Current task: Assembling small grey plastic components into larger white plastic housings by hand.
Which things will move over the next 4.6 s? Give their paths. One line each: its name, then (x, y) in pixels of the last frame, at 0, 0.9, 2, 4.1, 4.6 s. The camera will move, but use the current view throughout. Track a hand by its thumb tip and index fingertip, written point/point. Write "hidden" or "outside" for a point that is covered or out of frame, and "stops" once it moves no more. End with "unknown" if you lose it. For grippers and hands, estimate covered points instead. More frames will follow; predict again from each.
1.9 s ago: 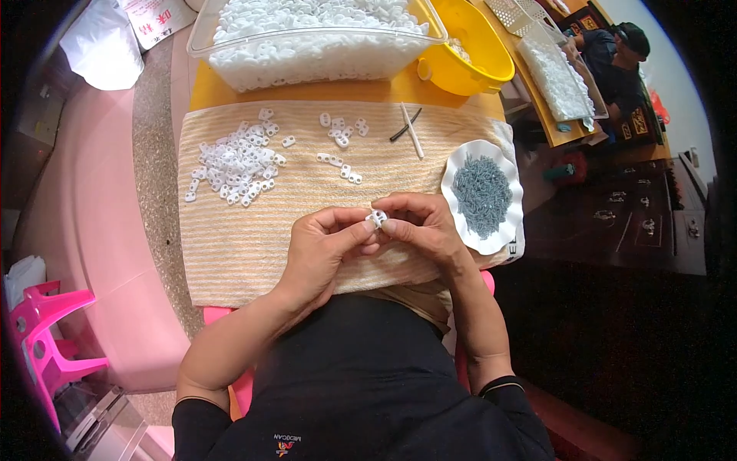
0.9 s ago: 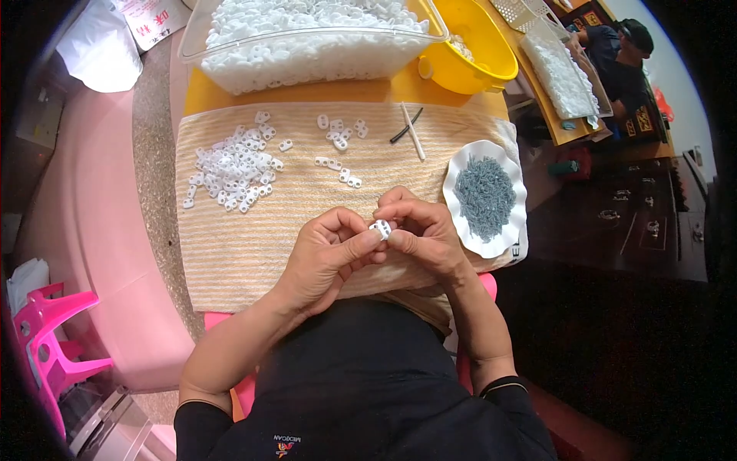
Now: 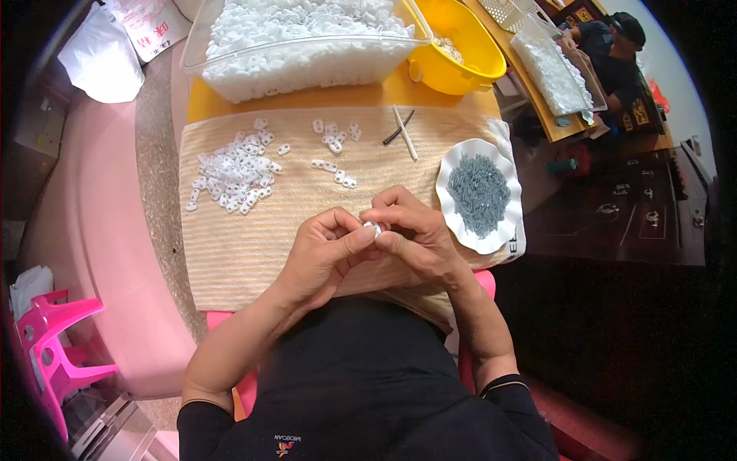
white plastic housing: (329, 167) (329, 167) (330, 168) (376, 241) (378, 243)
right hand: (375, 242)/(365, 218) (425, 94)/(426, 88) (339, 171)/(344, 168) (457, 202)/(456, 193) (460, 199)/(459, 198)

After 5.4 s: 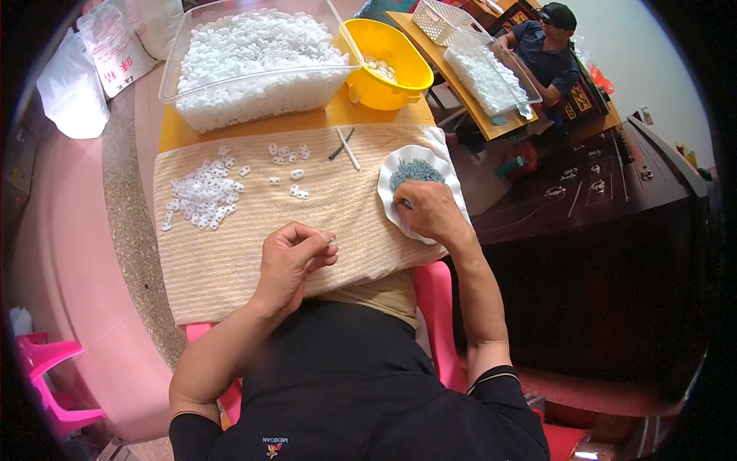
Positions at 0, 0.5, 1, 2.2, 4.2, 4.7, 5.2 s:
left hand: (325, 234)/(324, 238) (325, 234)/(324, 239) (328, 236)/(326, 239) (342, 244)/(349, 249) (337, 239)/(341, 246) stops
right hand: (402, 203)/(402, 201) (407, 202)/(403, 195) (409, 200)/(409, 196) (354, 241)/(350, 242) (361, 241)/(358, 231) (350, 242)/(349, 236) (349, 241)/(349, 238)

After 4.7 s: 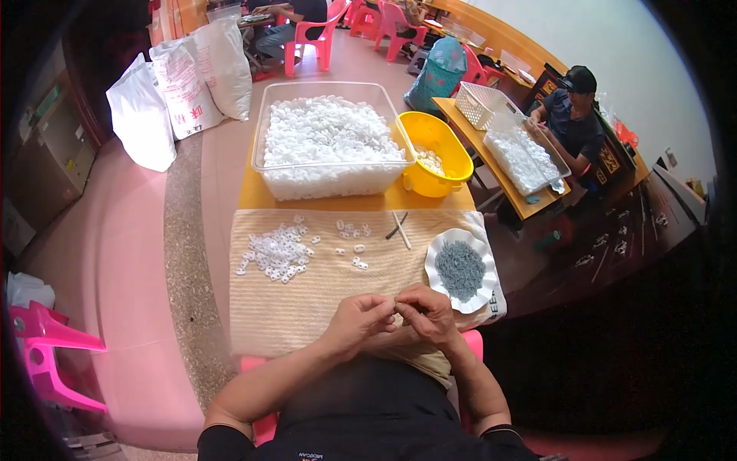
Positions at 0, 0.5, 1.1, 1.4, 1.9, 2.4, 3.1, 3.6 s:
left hand: (389, 301)/(395, 307) (390, 303)/(396, 310) (388, 302)/(395, 307) (384, 302)/(390, 296) stops

